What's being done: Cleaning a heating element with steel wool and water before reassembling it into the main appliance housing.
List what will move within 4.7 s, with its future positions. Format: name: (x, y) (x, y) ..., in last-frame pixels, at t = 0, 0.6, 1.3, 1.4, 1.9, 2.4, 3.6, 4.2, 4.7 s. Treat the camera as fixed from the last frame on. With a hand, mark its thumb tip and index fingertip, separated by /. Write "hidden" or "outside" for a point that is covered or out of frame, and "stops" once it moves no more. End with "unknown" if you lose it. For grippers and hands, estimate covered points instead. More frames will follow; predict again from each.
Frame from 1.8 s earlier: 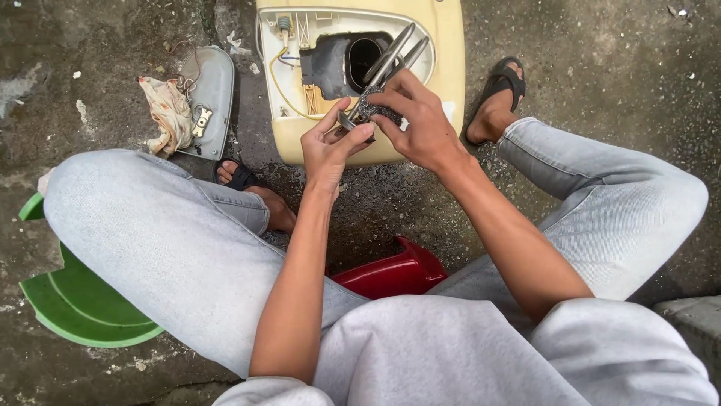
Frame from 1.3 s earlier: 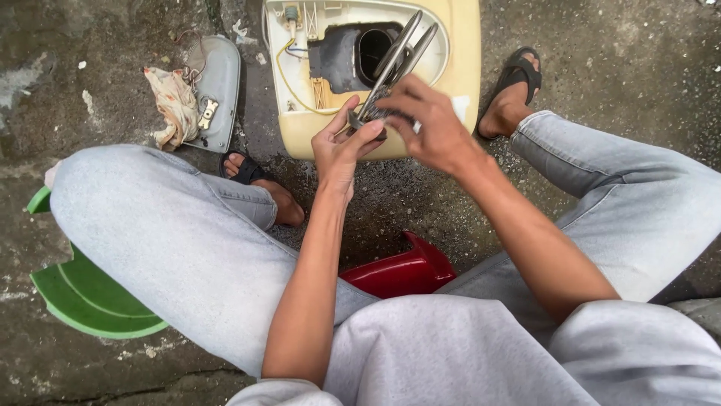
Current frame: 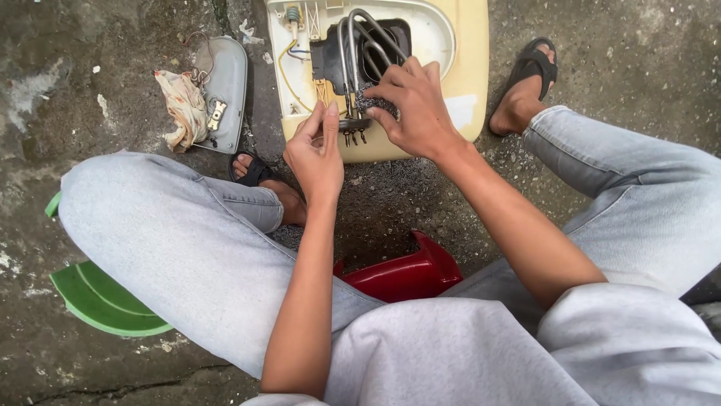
metal heating element: (358, 73) (335, 75) (334, 77) (332, 74) (338, 71) (335, 71) (338, 75) (332, 76) (326, 80)
steel wool scrubber: (375, 105) (355, 104) (353, 84) (349, 96) (344, 99) (351, 99) (355, 43) (351, 88) (349, 88)
left hand: (334, 108)/(319, 101) (347, 117)/(310, 112) (355, 119)/(318, 113) (355, 120)/(318, 113) (358, 117)/(326, 109) (357, 120)/(318, 107) (360, 120)/(317, 105) (357, 119)/(313, 104) (352, 124)/(310, 106)
right hand: (362, 115)/(362, 95) (349, 111)/(338, 105) (357, 90)/(342, 83) (349, 108)/(341, 101) (342, 99)/(342, 103) (354, 108)/(348, 103) (351, 51)/(351, 37) (349, 104)/(342, 91) (349, 99)/(346, 88)

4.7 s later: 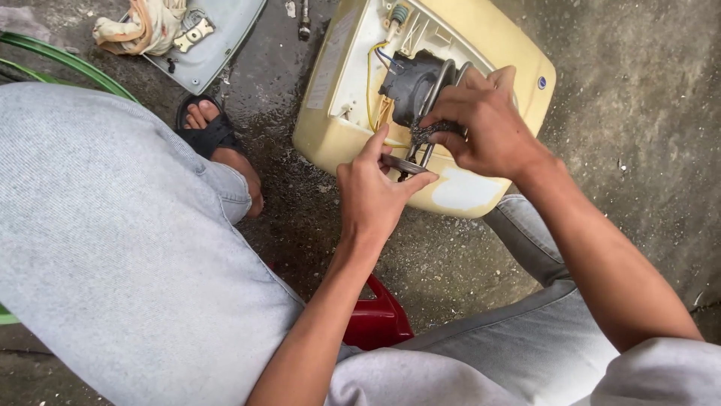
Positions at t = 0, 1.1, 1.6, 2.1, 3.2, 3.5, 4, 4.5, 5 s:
steel wool scrubber: (435, 131) (422, 153) (424, 149) (431, 145) (444, 123) (435, 136) (466, 100) (445, 128) (434, 145)
left hand: (435, 178)/(386, 126) (437, 176)/(387, 119) (436, 176)/(389, 112) (438, 177)/(384, 112) (438, 178)/(382, 114) (439, 176)/(384, 114) (440, 177)/(382, 115) stops
right hand: (427, 140)/(432, 129) (438, 149)/(423, 159) (431, 154)/(420, 156) (424, 155)/(425, 155) (430, 132)/(431, 125) (421, 146)/(420, 142) (448, 100)/(452, 88) (431, 141)/(432, 124) (424, 157)/(417, 149)

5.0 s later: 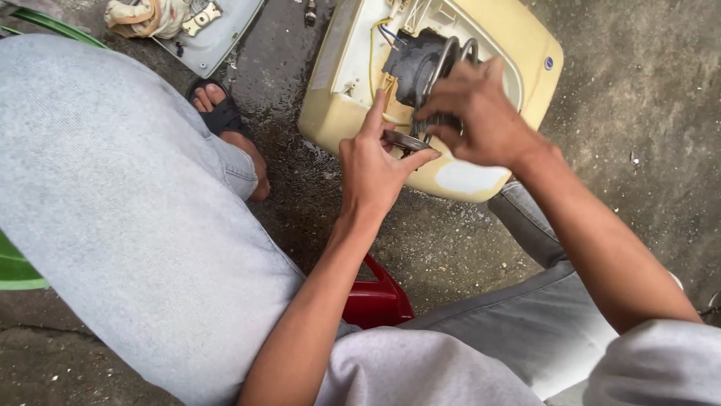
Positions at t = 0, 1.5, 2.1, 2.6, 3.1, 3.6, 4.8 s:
steel wool scrubber: (436, 122) (436, 125) (441, 111) (438, 117) (440, 110) (440, 111) (450, 111)
right hand: (425, 134)/(419, 126) (427, 136)/(426, 128) (431, 126)/(431, 115) (429, 136)/(429, 125) (430, 131)/(429, 118) (432, 126)/(431, 114) (434, 121)/(433, 112)

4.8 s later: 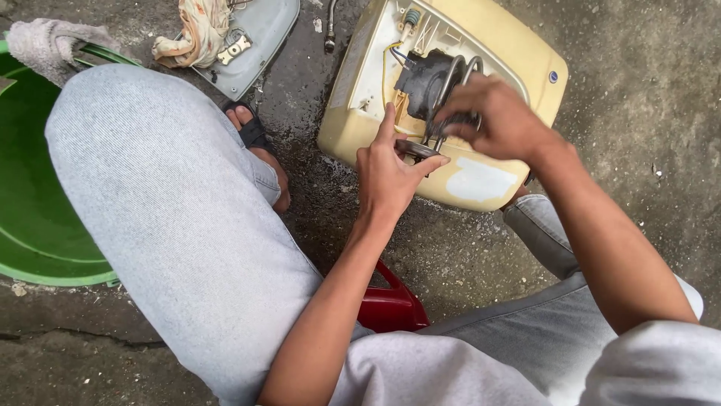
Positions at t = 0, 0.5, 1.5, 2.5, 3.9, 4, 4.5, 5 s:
right hand: (441, 130)/(439, 122) (449, 118)/(448, 108) (436, 148)/(435, 140) (446, 143)/(443, 137) (448, 136)/(445, 128) (445, 132)/(444, 131) (444, 127)/(443, 118) (444, 126)/(445, 123)

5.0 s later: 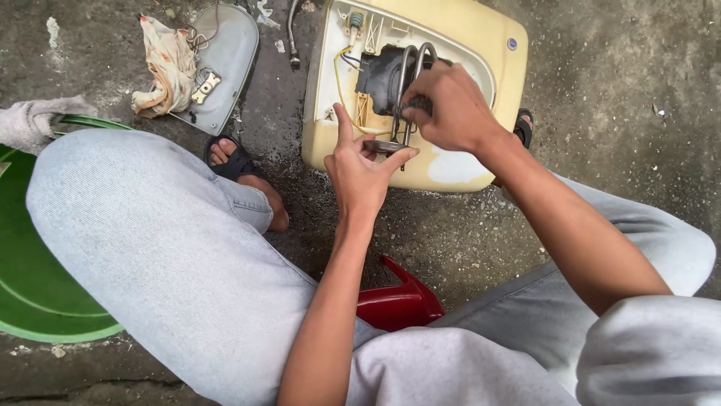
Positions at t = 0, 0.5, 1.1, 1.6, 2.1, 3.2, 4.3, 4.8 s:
steel wool scrubber: (417, 107) (413, 112) (411, 101) (415, 100) (414, 77) (389, 122) (398, 97) (394, 110)
left hand: (414, 148)/(333, 104) (416, 146)/(334, 101) (416, 146)/(336, 105) (416, 148)/(347, 111) stops
right hand: (409, 113)/(409, 110) (405, 122)/(408, 115) (408, 110)/(411, 111) (407, 110)/(408, 104) (408, 82)/(408, 72) (391, 130)/(388, 124) (393, 117)/(390, 104) (393, 122)/(392, 115)

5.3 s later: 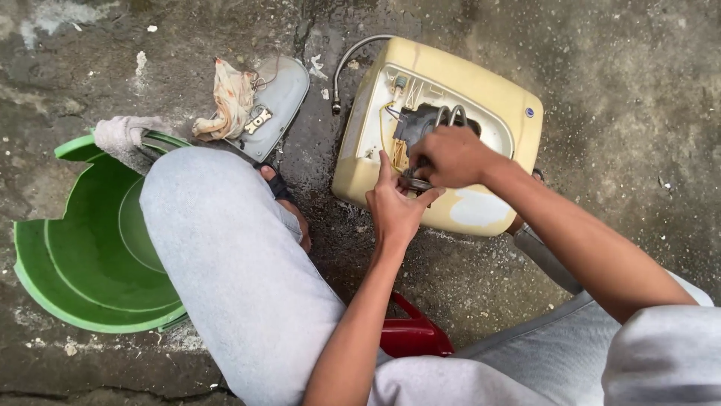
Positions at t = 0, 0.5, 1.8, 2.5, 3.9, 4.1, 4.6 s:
steel wool scrubber: (419, 168) (431, 141) (425, 164) (427, 163) (441, 151) (429, 169) (457, 136)
right hand: (417, 175)/(417, 170) (428, 151)/(428, 146) (429, 168)/(426, 172) (425, 172)/(424, 161) (444, 152)/(440, 144) (431, 174)/(426, 166) (456, 135)/(456, 130)

